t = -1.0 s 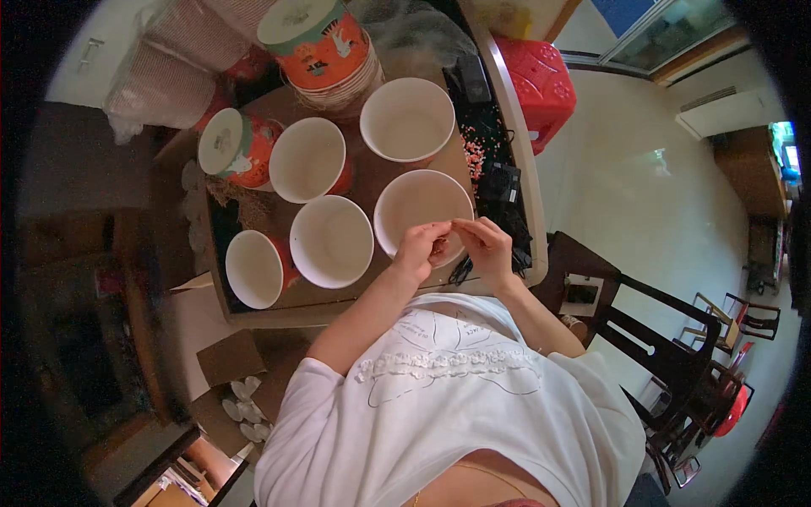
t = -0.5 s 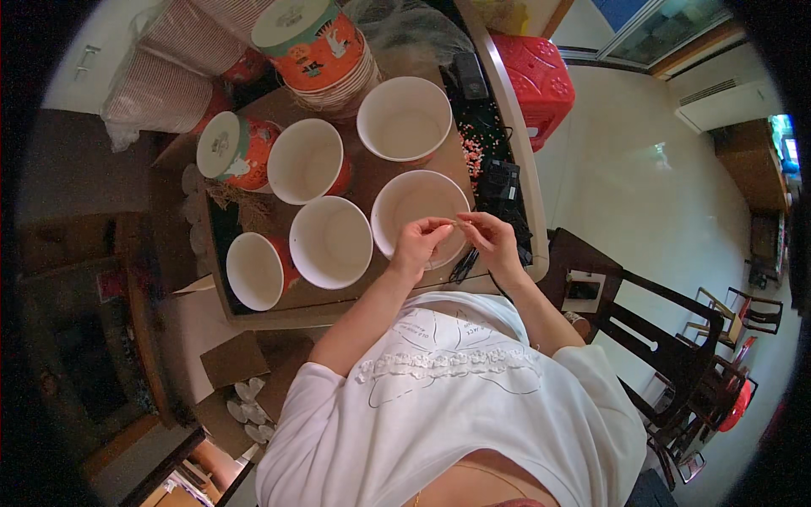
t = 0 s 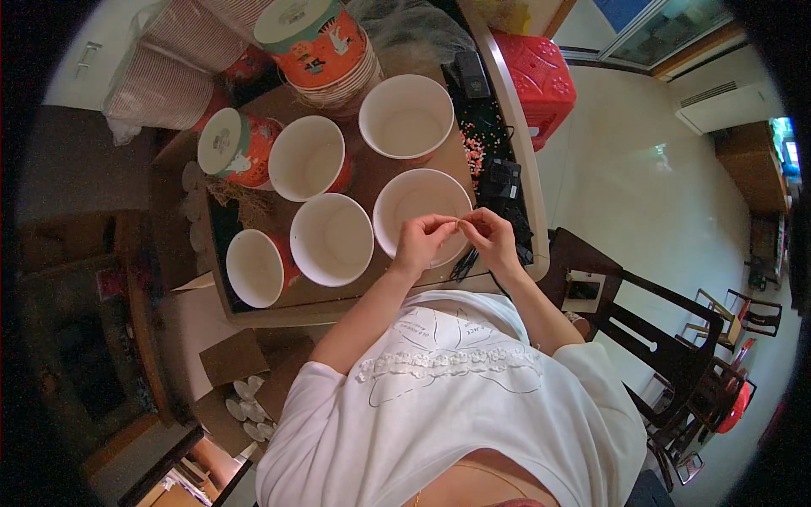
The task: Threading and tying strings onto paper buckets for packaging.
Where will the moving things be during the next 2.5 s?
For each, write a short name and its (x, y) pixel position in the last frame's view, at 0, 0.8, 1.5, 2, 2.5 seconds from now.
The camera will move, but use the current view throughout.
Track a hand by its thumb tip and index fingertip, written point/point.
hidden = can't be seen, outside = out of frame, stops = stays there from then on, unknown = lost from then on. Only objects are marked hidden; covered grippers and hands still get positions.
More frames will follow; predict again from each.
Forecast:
left hand: (451, 223)/(457, 223) (447, 219)/(448, 224) (435, 210)/(436, 215) (459, 240)/(454, 237) (455, 238)/(450, 238)
right hand: (462, 223)/(463, 224) (458, 227)/(461, 226) (458, 234)/(460, 229) (468, 240)/(470, 234) (470, 244)/(466, 224)

